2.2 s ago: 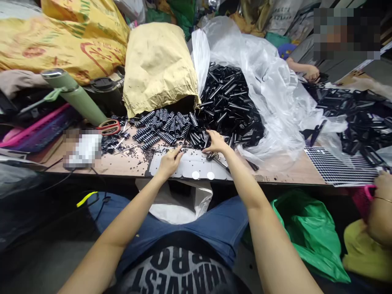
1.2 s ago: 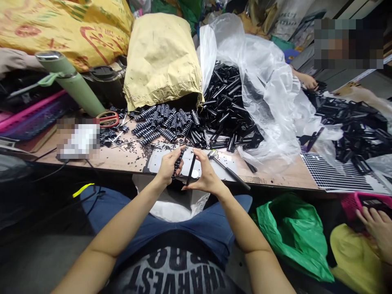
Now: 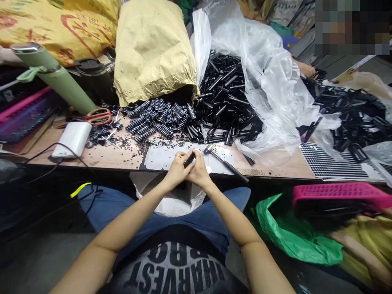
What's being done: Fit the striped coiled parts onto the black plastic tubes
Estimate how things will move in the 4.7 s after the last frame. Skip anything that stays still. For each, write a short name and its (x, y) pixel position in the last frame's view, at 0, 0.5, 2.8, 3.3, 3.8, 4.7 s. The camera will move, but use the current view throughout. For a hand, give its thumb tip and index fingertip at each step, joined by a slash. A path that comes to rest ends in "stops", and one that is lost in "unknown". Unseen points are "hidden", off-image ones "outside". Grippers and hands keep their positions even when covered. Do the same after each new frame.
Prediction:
small hammer with black handle: (227, 165) (217, 158) (225, 165) (220, 163) (225, 169) (225, 169)
striped coiled part: hidden hidden hidden hidden (171, 148) (166, 155)
black plastic tube: hidden hidden hidden hidden (220, 132) (183, 158)
left hand: (193, 161)/(192, 150) (183, 159)/(190, 155) unknown
right hand: (180, 174)/(190, 149) (221, 165)/(220, 170) unknown

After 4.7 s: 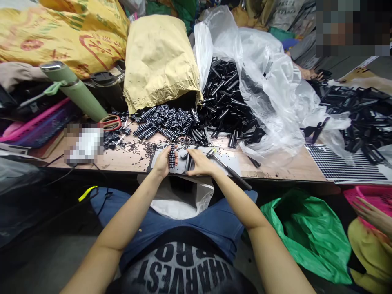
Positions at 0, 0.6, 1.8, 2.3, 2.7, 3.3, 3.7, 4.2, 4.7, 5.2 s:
small hammer with black handle: (230, 171) (230, 171) (224, 167) (217, 171) (200, 177) (234, 164) (237, 168) stops
striped coiled part: (172, 158) (181, 162) (196, 163) (195, 162) hidden hidden hidden hidden hidden hidden
black plastic tube: (188, 162) (198, 152) (200, 162) (200, 161) hidden hidden hidden hidden hidden hidden
striped coiled part: hidden hidden hidden hidden hidden hidden (170, 135) (182, 159) (184, 158) (189, 165)
black plastic tube: hidden hidden hidden hidden hidden hidden (203, 140) (193, 153) (199, 156) (193, 163)
left hand: (173, 144)/(178, 147) (185, 146)/(187, 143) (194, 166)/(200, 161) (196, 167)/(200, 159) (202, 171)/(203, 159) (167, 136)/(170, 135) (173, 139)/(175, 134) (196, 150)/(189, 151) (190, 144)/(193, 145) (193, 148)/(195, 153)
right hand: (187, 176)/(186, 152) (189, 168)/(200, 138) (218, 169)/(223, 162) (219, 176)/(218, 181) (201, 181)/(202, 185) (235, 163)/(238, 165) (208, 142)/(209, 134) (197, 146)/(195, 139) (195, 171)/(200, 138) (187, 180)/(195, 147)

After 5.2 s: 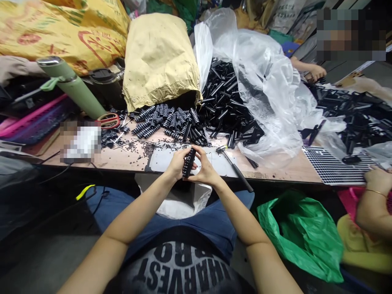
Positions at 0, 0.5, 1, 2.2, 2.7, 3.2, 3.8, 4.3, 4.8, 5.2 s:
small hammer with black handle: (235, 168) (235, 168) (223, 165) (230, 161) (231, 165) stops
striped coiled part: (187, 164) (195, 160) (194, 159) hidden hidden hidden hidden hidden hidden hidden
black plastic tube: (191, 162) (198, 157) (198, 158) hidden hidden hidden hidden hidden hidden hidden
striped coiled part: hidden hidden hidden hidden (175, 138) (187, 154) (187, 159) (170, 151) (175, 153) (176, 154)
left hand: (192, 147)/(194, 152) (194, 163)/(197, 155) (190, 163)/(197, 158) (177, 135)/(168, 130) (177, 140)/(181, 135) (191, 156)/(193, 150) (191, 160)/(193, 156) (174, 152)/(174, 145) (178, 152)/(179, 145) (179, 152)/(180, 144)
right hand: (185, 179)/(193, 146) (198, 167)/(205, 152) (223, 169)/(221, 172) (230, 160)/(234, 163) (211, 146)/(209, 146) (199, 152)/(200, 148) (196, 154)/(194, 152) (184, 141)/(180, 139) (180, 148)/(179, 144) (183, 153)/(179, 149)

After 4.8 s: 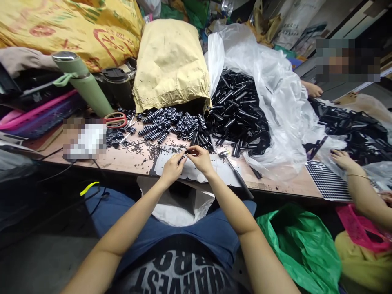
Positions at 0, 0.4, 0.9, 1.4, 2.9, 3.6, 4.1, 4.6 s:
striped coiled part: (182, 158) (184, 160) (193, 162) hidden (193, 160) (188, 165) (192, 166) (200, 170)
black plastic tube: hidden hidden hidden hidden hidden (210, 146) (203, 161) (207, 164)
left hand: (185, 158)/(186, 151) (187, 159)/(188, 150) (197, 163)/(195, 153) (194, 165)/(198, 159) (197, 162)/(196, 151) (198, 151)/(195, 153) (200, 154)/(201, 152) (205, 169)/(206, 162)
right hand: (188, 154)/(187, 150) (191, 160)/(187, 156) (201, 146)/(199, 142) (197, 148)/(199, 150) (202, 163)/(196, 157) (210, 151)/(208, 151) (196, 175)/(206, 143) (213, 160)/(201, 160)

